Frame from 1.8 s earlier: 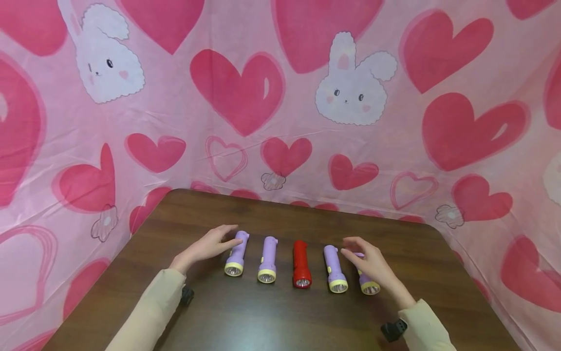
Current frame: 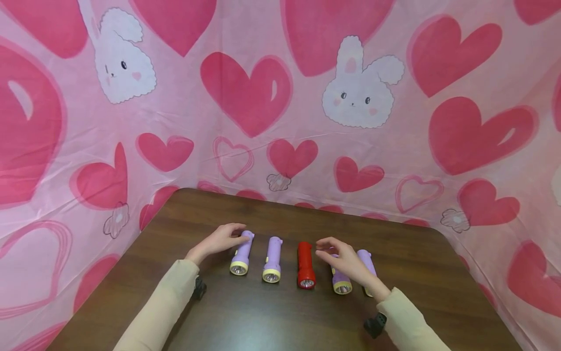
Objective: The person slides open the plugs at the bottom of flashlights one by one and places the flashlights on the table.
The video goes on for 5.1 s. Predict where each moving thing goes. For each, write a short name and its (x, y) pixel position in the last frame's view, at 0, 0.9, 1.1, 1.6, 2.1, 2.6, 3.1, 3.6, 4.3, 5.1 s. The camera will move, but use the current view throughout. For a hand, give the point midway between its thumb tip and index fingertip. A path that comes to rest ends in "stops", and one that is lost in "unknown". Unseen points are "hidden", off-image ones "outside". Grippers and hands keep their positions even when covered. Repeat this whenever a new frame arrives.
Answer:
right hand: (318, 252) (304, 252) (300, 251) (292, 251) (283, 251) (278, 251) (272, 252) (268, 253) (259, 254) (252, 255)

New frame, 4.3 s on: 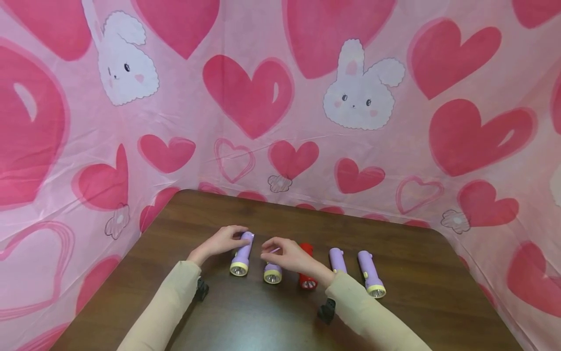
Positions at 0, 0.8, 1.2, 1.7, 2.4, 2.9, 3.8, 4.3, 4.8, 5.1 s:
right hand: (261, 255) (253, 256) (250, 260) (246, 266) (242, 269) (242, 270) (241, 270) (240, 271) (240, 268) (241, 265)

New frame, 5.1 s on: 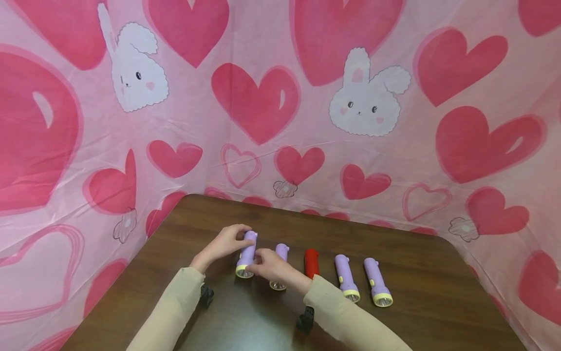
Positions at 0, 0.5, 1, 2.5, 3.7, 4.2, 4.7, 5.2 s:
purple flashlight with yellow rim: (247, 254) (248, 251) (250, 250) (259, 246) (267, 249) (270, 251) (274, 250) (277, 251)
left hand: (251, 238) (251, 234) (253, 233) (260, 229) (263, 231) (265, 233) (268, 233) (271, 233)
right hand: (247, 269) (246, 264) (248, 264) (259, 258) (269, 261) (273, 263) (276, 262) (279, 263)

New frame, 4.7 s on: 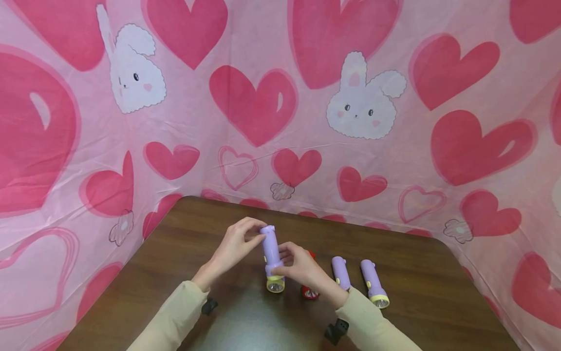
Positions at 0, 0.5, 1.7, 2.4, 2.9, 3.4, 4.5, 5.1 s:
left hand: (265, 234) (269, 235) (272, 240) stops
right hand: (273, 264) (277, 264) (285, 268) stops

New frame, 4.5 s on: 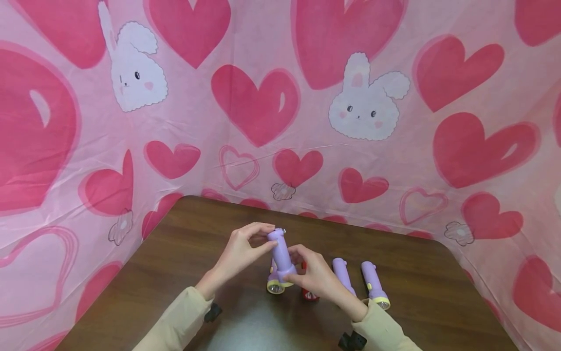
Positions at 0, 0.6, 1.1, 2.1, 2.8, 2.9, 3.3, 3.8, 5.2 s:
purple flashlight with yellow rim: (280, 255) (281, 256) (280, 256) (280, 257) (279, 257) (279, 257) (277, 256) (275, 257) (261, 255)
left hand: (277, 241) (277, 241) (278, 241) (278, 241) (278, 239) (277, 239) (277, 237) (275, 236) (262, 234)
right hand: (284, 268) (284, 268) (284, 268) (283, 270) (280, 272) (280, 271) (278, 271) (275, 270) (263, 267)

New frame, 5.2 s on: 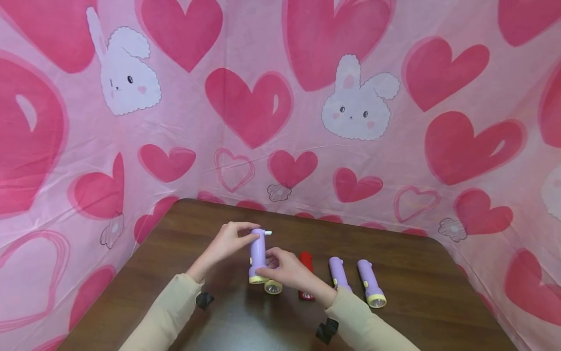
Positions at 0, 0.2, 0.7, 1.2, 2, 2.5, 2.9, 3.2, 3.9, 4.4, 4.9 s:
purple flashlight with yellow rim: (258, 255) (256, 256) (251, 257) (249, 258) (245, 262) stops
left hand: (258, 234) (257, 235) (253, 236) (251, 237) (249, 241) (247, 243) stops
right hand: (259, 268) (257, 269) (251, 270) (248, 271) (245, 274) stops

